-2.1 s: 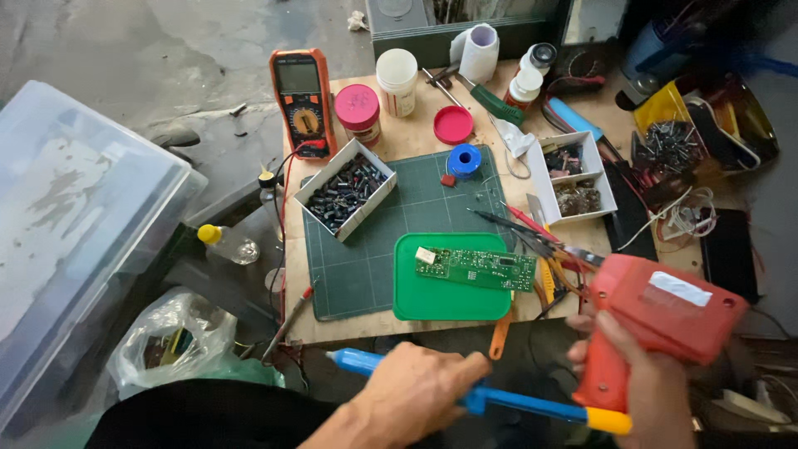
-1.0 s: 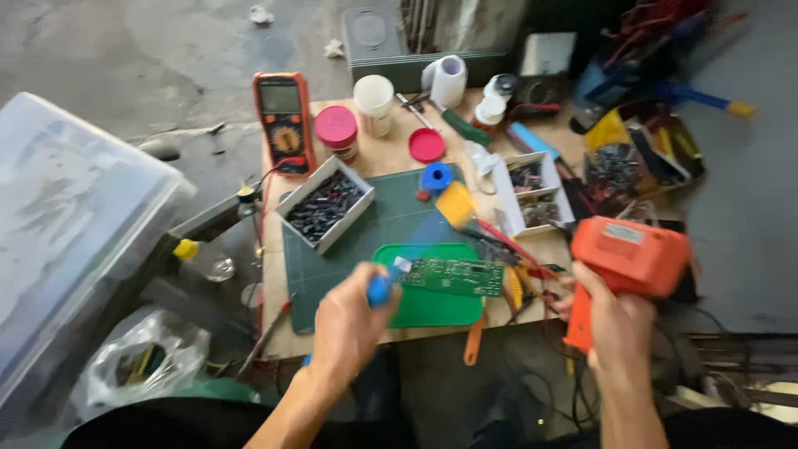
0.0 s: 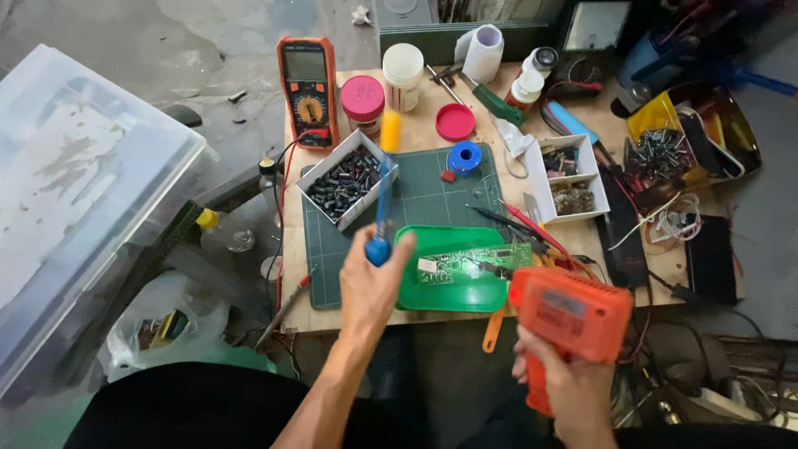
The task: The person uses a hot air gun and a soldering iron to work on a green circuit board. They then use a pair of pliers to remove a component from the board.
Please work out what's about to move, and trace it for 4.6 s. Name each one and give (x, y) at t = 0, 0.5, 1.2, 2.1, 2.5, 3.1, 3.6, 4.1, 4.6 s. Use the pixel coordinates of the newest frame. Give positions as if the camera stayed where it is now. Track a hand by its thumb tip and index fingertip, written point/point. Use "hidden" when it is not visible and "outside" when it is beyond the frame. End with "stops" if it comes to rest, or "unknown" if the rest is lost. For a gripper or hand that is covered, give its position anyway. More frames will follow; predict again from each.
orange soldering gun: (565, 322) (546, 325) (535, 321) stops
blue desoldering pump with yellow cap: (379, 243) (366, 194) (383, 192) (370, 194) (369, 197) (370, 197) (364, 193) stops
left hand: (410, 237)/(398, 239) (395, 170)/(383, 163) (412, 180)/(400, 170) (388, 175)/(386, 171) (380, 178)/(382, 175) (383, 181)/(385, 178) (370, 180)/(377, 171) stops
right hand: (522, 328)/(521, 324) (506, 332)/(501, 341) (498, 329)/(493, 335) (495, 329)/(490, 341) (496, 326)/(491, 338) (494, 326)/(488, 338) (493, 327)/(487, 334) (493, 328)/(489, 340) (493, 326)/(489, 332)

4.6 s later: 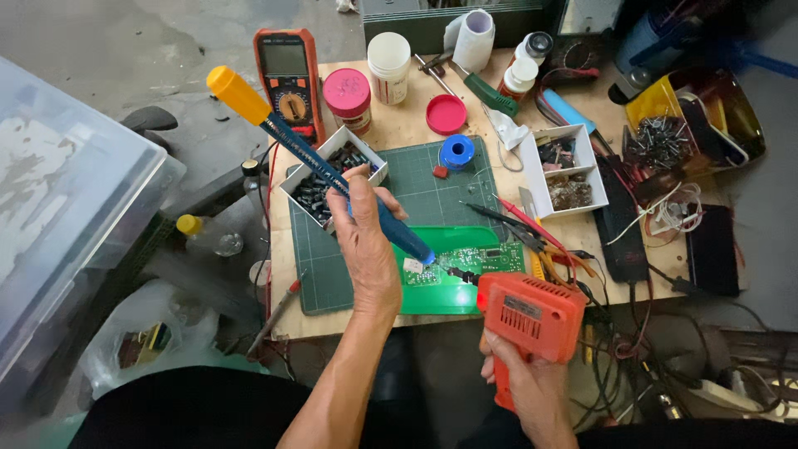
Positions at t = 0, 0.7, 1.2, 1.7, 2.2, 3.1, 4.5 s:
orange soldering gun: (529, 322) (528, 321) (528, 321) (549, 333) (703, 327) (575, 336) (681, 359)
blue desoldering pump with yellow cap: (347, 193) (347, 196) (348, 197) (331, 199) (464, 392) (468, 414) (433, 355)
green and tan circuit board: (464, 263) (464, 263) (464, 263) (464, 263) (464, 263) (464, 263) (521, 356)
left hand: (351, 182)/(367, 174) (349, 185)/(366, 177) (352, 189)/(365, 179) (344, 187)/(305, 172) (456, 402)/(476, 372) (501, 413)/(521, 364) (459, 394)/(463, 339)
right hand: (491, 329)/(487, 335) (491, 330)/(487, 338) (489, 330)/(486, 340) (501, 338)/(494, 348) (639, 319)/(644, 289) (531, 349)/(526, 335) (631, 357)/(637, 329)

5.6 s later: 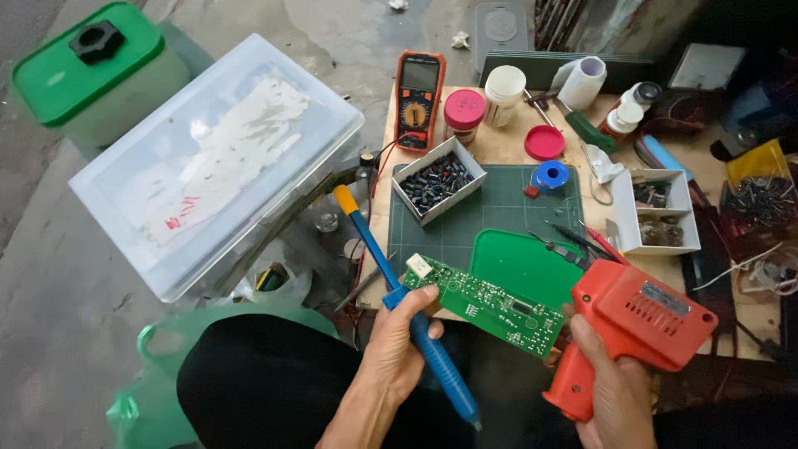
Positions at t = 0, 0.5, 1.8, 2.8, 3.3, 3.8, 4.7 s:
orange soldering gun: (631, 327) (665, 352) (657, 363) (656, 363) (656, 362) (658, 363) (656, 321)
blue desoldering pump with yellow cap: (401, 301) (468, 265) (499, 276) (496, 275) (498, 274) (495, 274) (493, 242)
green and tan circuit board: (483, 306) (529, 291) (543, 313) (541, 316) (542, 316) (541, 316) (536, 281)
left hand: (436, 289)/(410, 289) (506, 257)/(488, 254) (536, 266)/(519, 255) (531, 266)/(518, 256) (533, 270)/(523, 259) (531, 268)/(518, 257) (522, 254)/(485, 241)
right hand: (579, 323)/(592, 294) (609, 343)/(611, 324) (595, 356)/(601, 343) (592, 356)/(596, 343) (594, 357)/(599, 343) (592, 357)/(602, 341) (595, 317)/(602, 313)

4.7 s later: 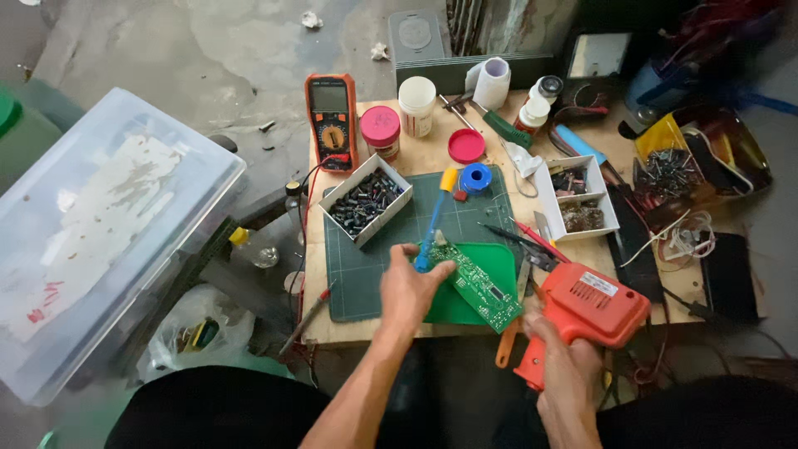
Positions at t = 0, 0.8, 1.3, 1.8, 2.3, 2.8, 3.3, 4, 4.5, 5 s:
orange soldering gun: (583, 309) (551, 298) (542, 310) (537, 310) (531, 313) (542, 303) (644, 250) (585, 274) (554, 305) (528, 306)
blue desoldering pump with yellow cap: (425, 256) (369, 176) (400, 171) (384, 181) (361, 192) (375, 185) (466, 328) (455, 338) (367, 195) (376, 195)
green and tan circuit board: (475, 286) (459, 283) stops
left hand: (453, 264)/(419, 255) (403, 148)/(389, 145) (431, 152)/(414, 152) (412, 160)/(399, 161) (380, 170)/(380, 173) (415, 168)/(397, 161) (476, 328)/(462, 321) (443, 342)/(455, 324) (407, 168)/(391, 175) (406, 167)/(393, 177)
right hand: (529, 315)/(537, 309) (505, 304)/(507, 318) (500, 312)/(504, 322) (496, 317)/(498, 330) (488, 322)/(499, 315) (493, 312)/(538, 264) (579, 256)/(565, 264) (536, 282)/(530, 279) (511, 314)/(510, 327) (491, 320)/(491, 331)

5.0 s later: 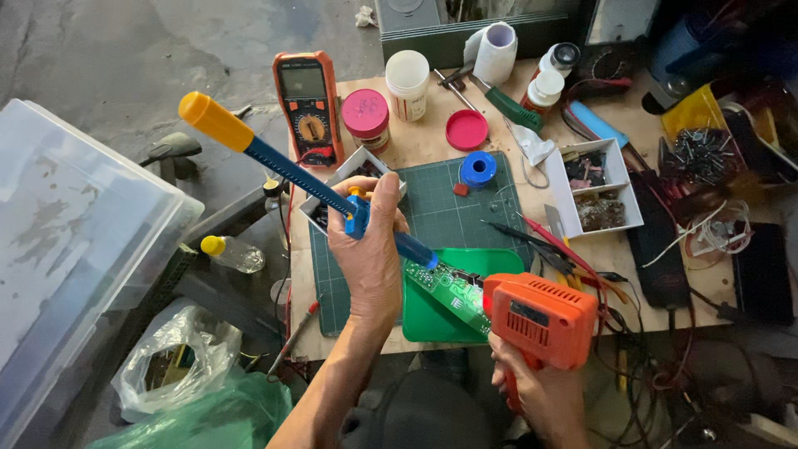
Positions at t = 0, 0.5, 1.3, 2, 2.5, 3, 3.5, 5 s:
orange soldering gun: (537, 322) (538, 323) (533, 322) (531, 321) (531, 320) (530, 321) (536, 321) (625, 179)
blue desoldering pump with yellow cap: (354, 213) (351, 215) (335, 220) (336, 218) (342, 211) (353, 206) (359, 203) (385, 266)
green and tan circuit board: (456, 294) (456, 294) (456, 294) (456, 294) (456, 294) (456, 294) (456, 294) (477, 305)
left hand: (388, 178)/(374, 189) (383, 180)/(370, 189) (360, 182)/(353, 192) (361, 180)/(354, 190) (368, 176)/(358, 185) (383, 172)/(372, 183) (398, 175)/(382, 191) (436, 284)/(458, 277)
right hand: (495, 339)/(496, 350) (494, 339)/(501, 333) (489, 336)/(491, 347) (490, 336)/(493, 347) (488, 336)/(491, 349) (486, 336)/(490, 345) (491, 335)/(493, 337) (598, 184)/(597, 204)

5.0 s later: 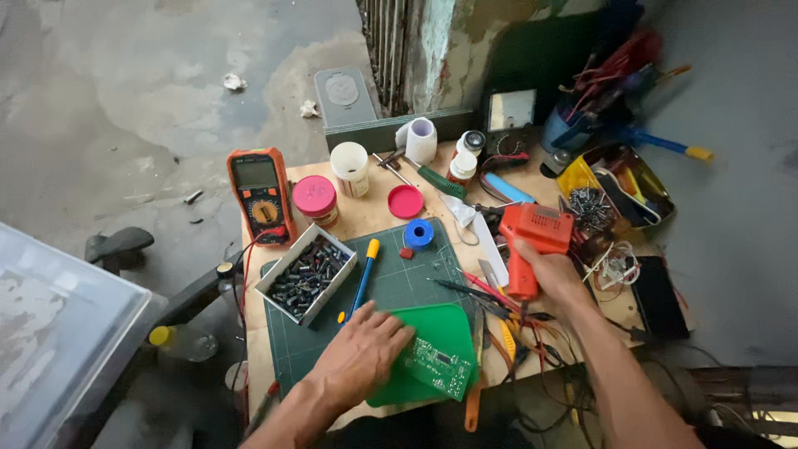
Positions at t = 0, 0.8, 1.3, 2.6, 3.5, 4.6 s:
green and tan circuit board: (430, 362) (394, 263) (426, 286) (376, 316) (346, 360) (342, 354)
orange-handled pliers: (491, 342) (491, 342) (491, 342) outside (443, 426) (402, 448)
left hand: (391, 347)/(410, 338) (361, 254)/(409, 253) (386, 291)/(441, 279) (396, 317)/(383, 320) (363, 362)/(356, 339) (362, 373)/(364, 339)
right hand: (514, 242)/(517, 258) (546, 343)/(538, 340) (506, 317)/(506, 304) outside/(793, 228) (466, 419)/(445, 444) (433, 424)/outside

